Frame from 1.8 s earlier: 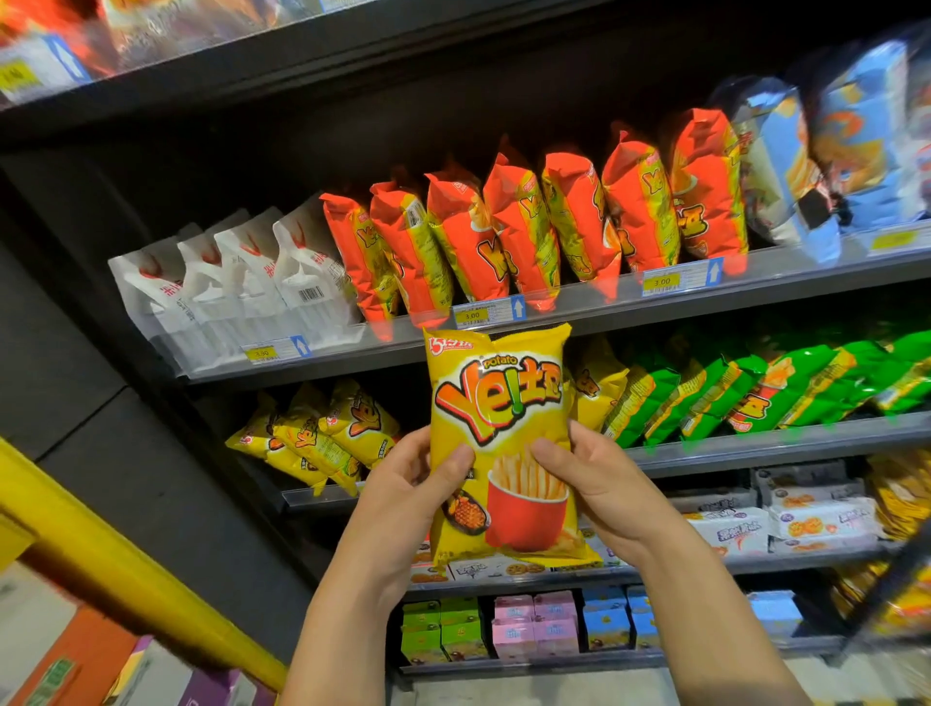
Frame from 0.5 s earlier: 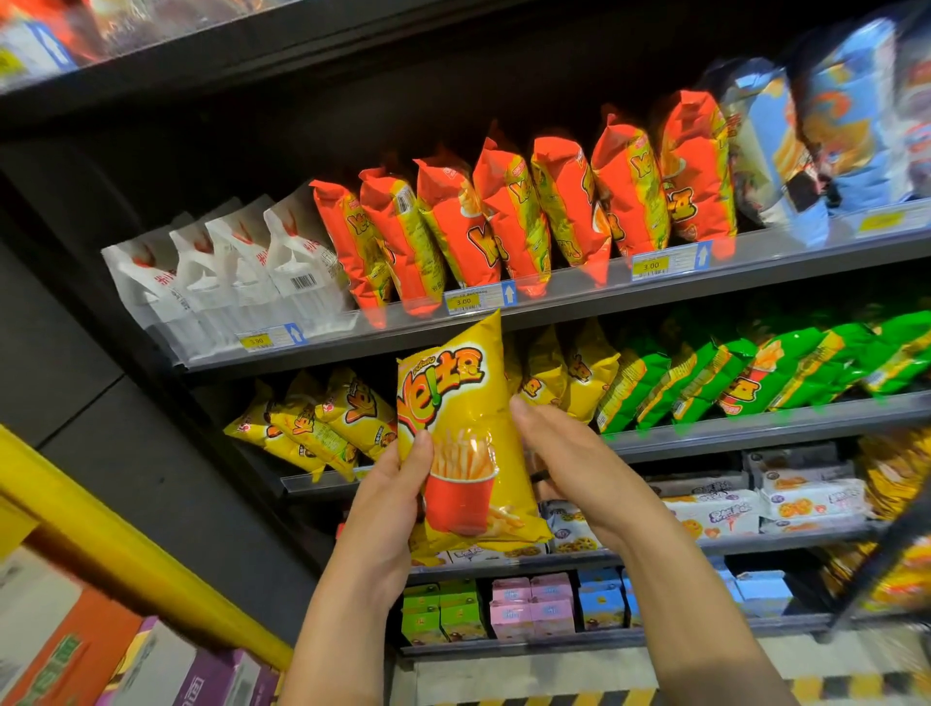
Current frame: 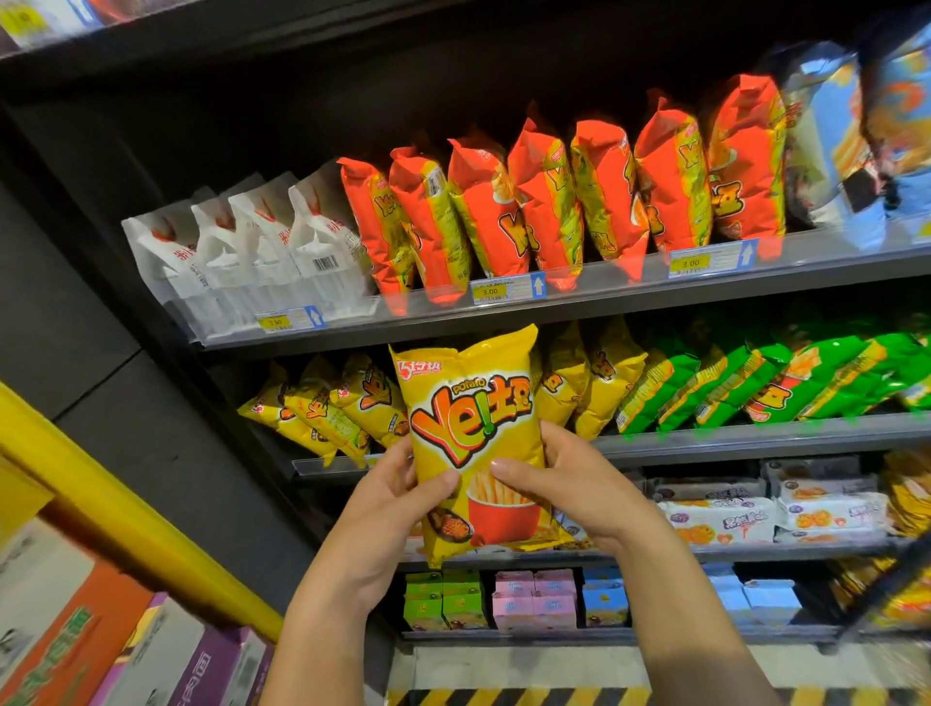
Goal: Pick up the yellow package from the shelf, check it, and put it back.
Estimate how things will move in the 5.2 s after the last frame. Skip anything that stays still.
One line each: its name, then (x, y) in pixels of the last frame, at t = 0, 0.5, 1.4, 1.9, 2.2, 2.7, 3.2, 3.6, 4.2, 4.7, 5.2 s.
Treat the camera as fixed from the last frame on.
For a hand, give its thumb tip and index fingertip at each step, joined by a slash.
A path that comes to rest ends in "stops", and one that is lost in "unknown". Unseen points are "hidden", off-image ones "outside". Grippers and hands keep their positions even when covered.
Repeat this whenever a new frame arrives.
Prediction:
yellow potato snack bag: (474, 444) (391, 436) (414, 392) stops
yellow potato snack bag: hidden (456, 384) (457, 386) (458, 385) (470, 380) (521, 421) (618, 487) (683, 499) (691, 476) (657, 479) (698, 495)
left hand: (460, 478)/(445, 432) (398, 448)/(363, 433) (427, 390)/(385, 393) (433, 414)/(394, 418) (432, 415)/(397, 422) (486, 404)/(454, 390) (601, 456)/(588, 447) (640, 423)/(645, 447) (631, 391)/(648, 413) (596, 423)/(635, 450) (666, 435)/(644, 435)
right hand: (491, 461)/(491, 431) (450, 421)/(485, 402) (470, 379)/(498, 384) (473, 366)/(508, 365) (489, 355)/(521, 352) (546, 389)/(550, 390) (660, 432)/(632, 426) (708, 453)/(671, 444) (722, 428)/(668, 435) (799, 396)/(684, 419) (711, 484)/(684, 445)

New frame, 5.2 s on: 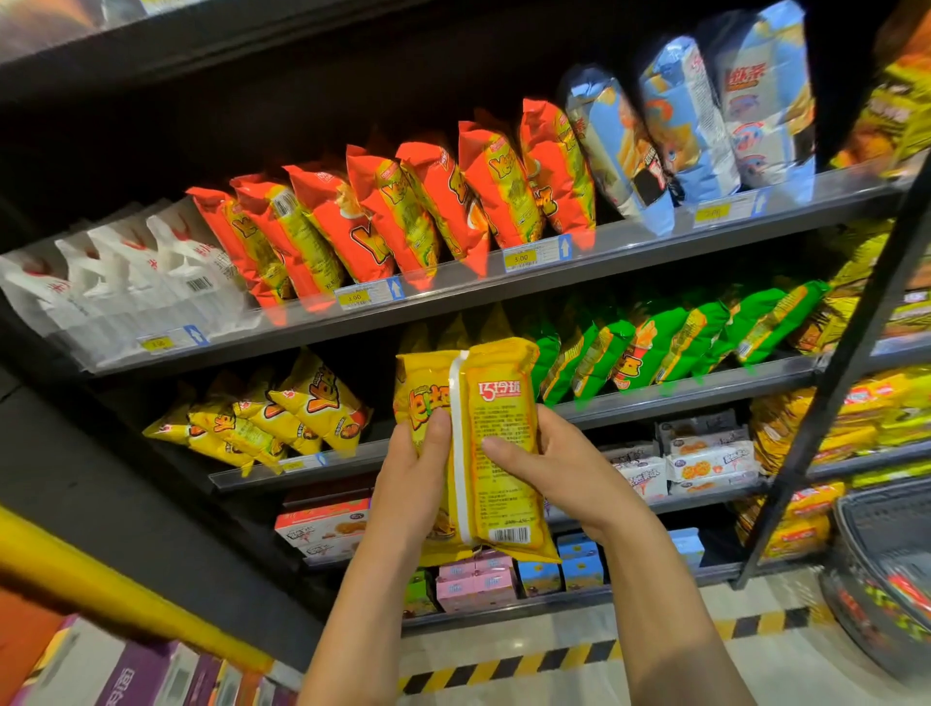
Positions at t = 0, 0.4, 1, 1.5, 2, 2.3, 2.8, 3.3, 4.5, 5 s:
yellow potato snack bag: (474, 451) (483, 440) (472, 462) (467, 455) (476, 441) (428, 439) (435, 444) (453, 433) (453, 463) (420, 451)
left hand: (443, 406)/(450, 409) (470, 494)/(444, 417) (443, 430)/(454, 429) (437, 420)/(440, 418) (457, 423)/(445, 401) (468, 430)/(429, 400) (425, 447)/(421, 420) (437, 474)/(422, 422) (413, 434)/(433, 440) (382, 434)/(421, 447)
right hand: (483, 441)/(486, 414) (508, 474)/(508, 411) (494, 422)/(478, 426) (486, 401)/(459, 416) (466, 409)/(467, 406) (479, 394)/(450, 401) (463, 426)/(461, 413) (476, 455)/(479, 409) (469, 427)/(458, 436) (486, 391)/(458, 423)

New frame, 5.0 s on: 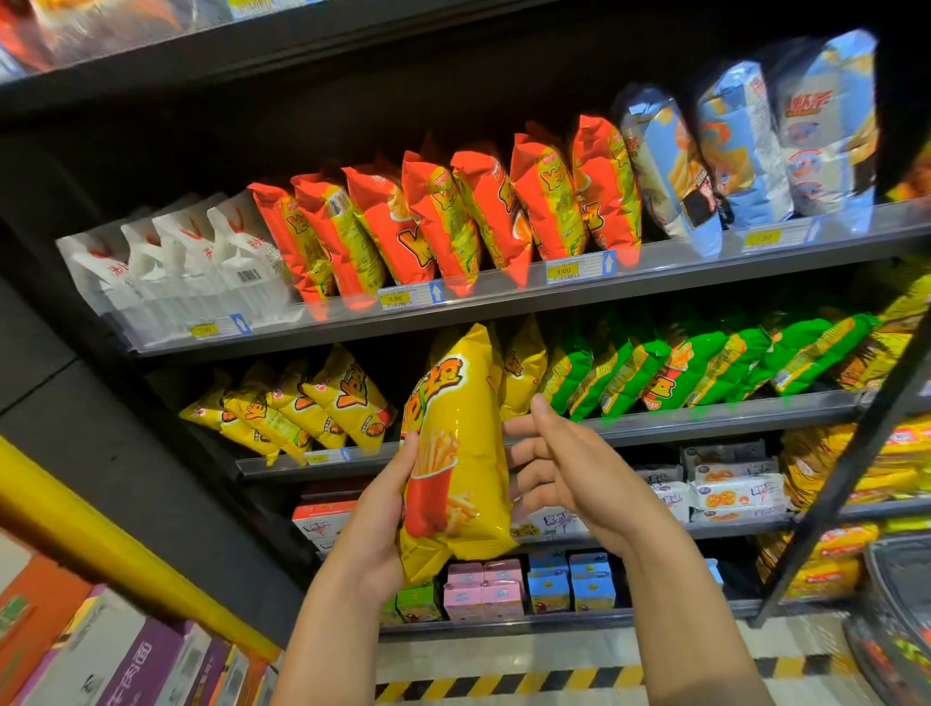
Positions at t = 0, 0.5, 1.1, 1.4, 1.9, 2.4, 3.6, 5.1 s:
yellow potato snack bag: (457, 454) (478, 442) (429, 455) (364, 428) (363, 381) (373, 379) (378, 387) (400, 393)
yellow potato snack bag: (442, 346) (442, 346) (442, 346) (442, 346) (442, 346) (332, 335) (349, 329) (653, 420)
left hand: (422, 434)/(457, 450) (458, 422)/(449, 409) (429, 484)/(418, 460) (377, 440)/(353, 428) (388, 393)/(345, 388) (398, 387)/(358, 388) (401, 396)/(361, 407) (478, 401)/(519, 417)
right hand: (532, 400)/(497, 430) (490, 439)/(491, 421) (471, 464)/(474, 433) (442, 425)/(468, 414) (414, 377)/(465, 363) (424, 375)/(454, 378) (454, 359)/(477, 357) (572, 429)/(557, 427)

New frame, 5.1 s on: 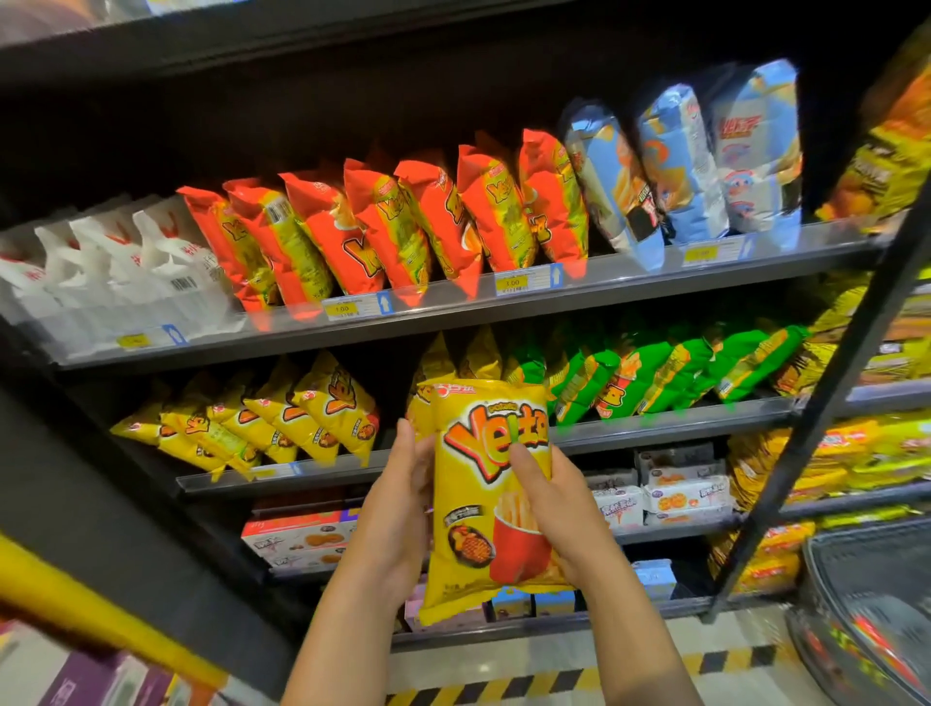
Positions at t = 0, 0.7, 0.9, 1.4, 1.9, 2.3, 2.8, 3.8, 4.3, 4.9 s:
yellow potato snack bag: (487, 495) (502, 494) (494, 497) (469, 483) (495, 458) (500, 458) (502, 492) (514, 471) (465, 466) (496, 469)
left hand: (416, 420)/(461, 434) (491, 416)/(479, 410) (469, 424)/(462, 435) (423, 425)/(462, 441) (503, 478)/(467, 418) (486, 502)/(465, 427) (482, 435)/(490, 460) (505, 449)/(477, 410) (488, 459)/(449, 429) (466, 456)/(470, 434)
right hand: (511, 447)/(501, 443) (524, 437)/(505, 439) (555, 408)/(504, 422) (560, 405)/(495, 424) (504, 488)/(516, 425) (516, 491)/(527, 428) (522, 425)/(501, 466) (509, 443)/(517, 430) (516, 458)/(513, 429) (519, 451)/(498, 434)

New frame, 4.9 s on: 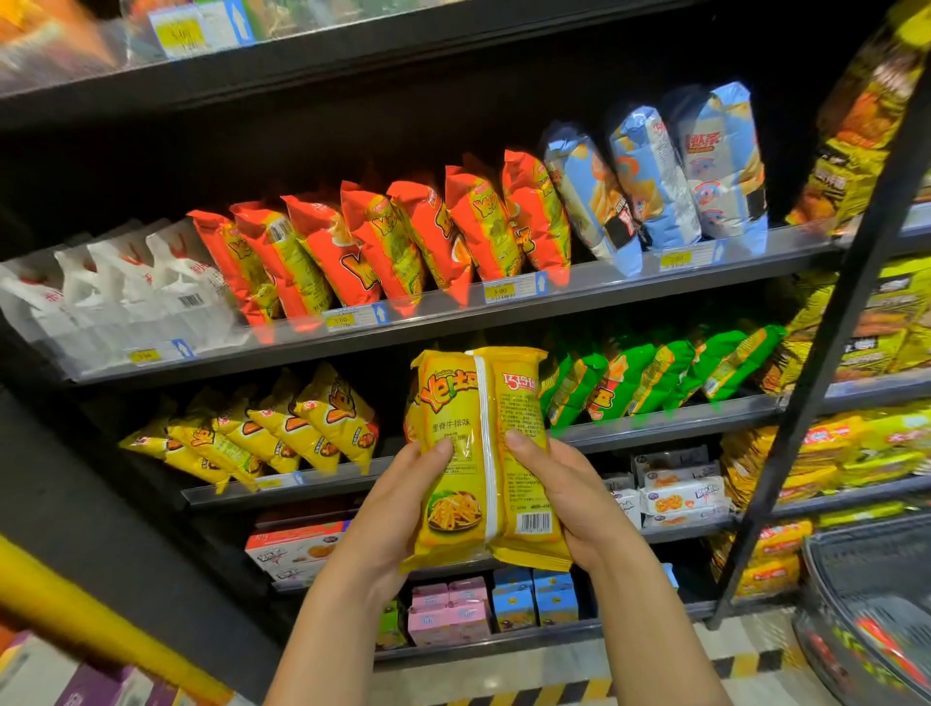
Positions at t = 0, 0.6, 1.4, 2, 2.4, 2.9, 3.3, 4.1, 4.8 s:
yellow potato snack bag: (484, 459) (494, 443) (475, 465) (479, 457) (441, 462) (353, 420) (359, 395) (367, 410) (365, 399)
yellow potato snack bag: (437, 353) (437, 353) (437, 353) (437, 353) (437, 353) (437, 353) (352, 335) (361, 346) (378, 339)
left hand: (456, 446)/(460, 429) (463, 483)/(448, 429) (436, 456)/(455, 452) (450, 464)/(450, 443) (432, 479)/(425, 458) (367, 432)/(328, 433) (377, 407)/(342, 405) (391, 415)/(357, 429) (381, 410)/(341, 424)
right hand: (505, 441)/(487, 429) (499, 480)/(509, 423) (494, 422)/(484, 433) (494, 463)/(491, 437) (477, 463)/(481, 436) (424, 412)/(468, 394) (403, 378)/(461, 376) (427, 386)/(452, 388) (456, 371)/(478, 376)

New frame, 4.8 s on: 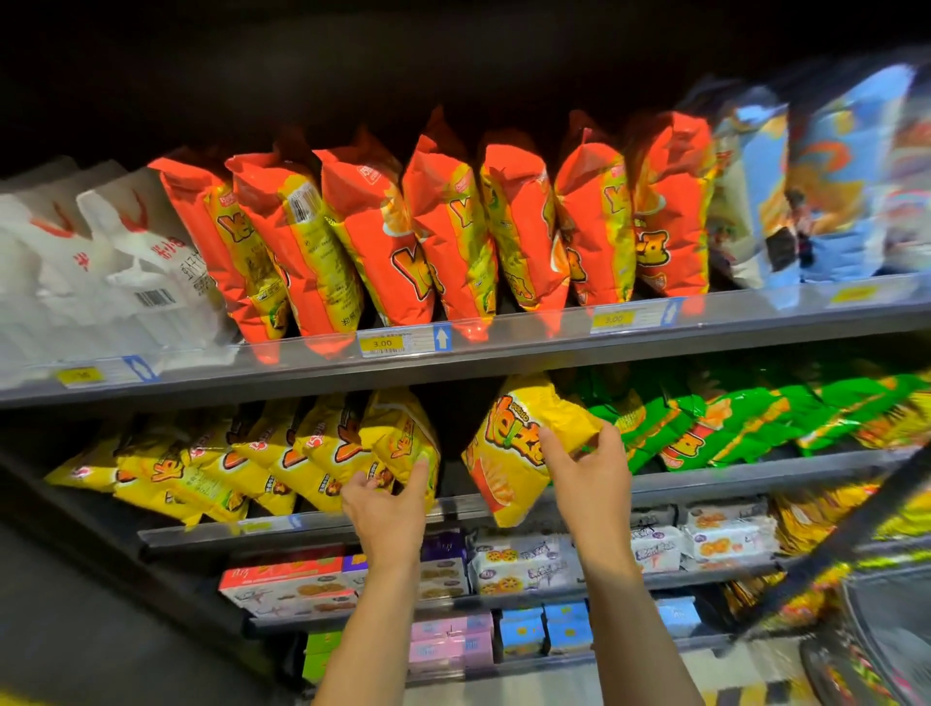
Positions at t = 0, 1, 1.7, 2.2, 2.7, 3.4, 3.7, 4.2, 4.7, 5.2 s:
yellow potato snack bag: (400, 441) (451, 494) stops
yellow potato snack bag: (524, 445) (661, 634) (735, 650) (665, 631) (719, 648) (778, 691) outside outside (736, 657) (669, 635)
left hand: (422, 458)/(362, 467) (642, 599)/(591, 560) (664, 557)/(680, 549) (593, 558)/(640, 573) (691, 612)/(645, 566) outside/(658, 616) (676, 694)/outside (666, 705)/outside (787, 696)/(658, 560) (710, 653)/(601, 549)
right hand: (542, 424)/(564, 427) (671, 613)/(644, 549) (763, 578)/(679, 559) (928, 558)/(708, 543) (757, 680)/(697, 573) outside/(785, 639) (803, 694)/(707, 702) (729, 636)/(636, 635) (696, 619)/(674, 538) (715, 616)/(727, 530)

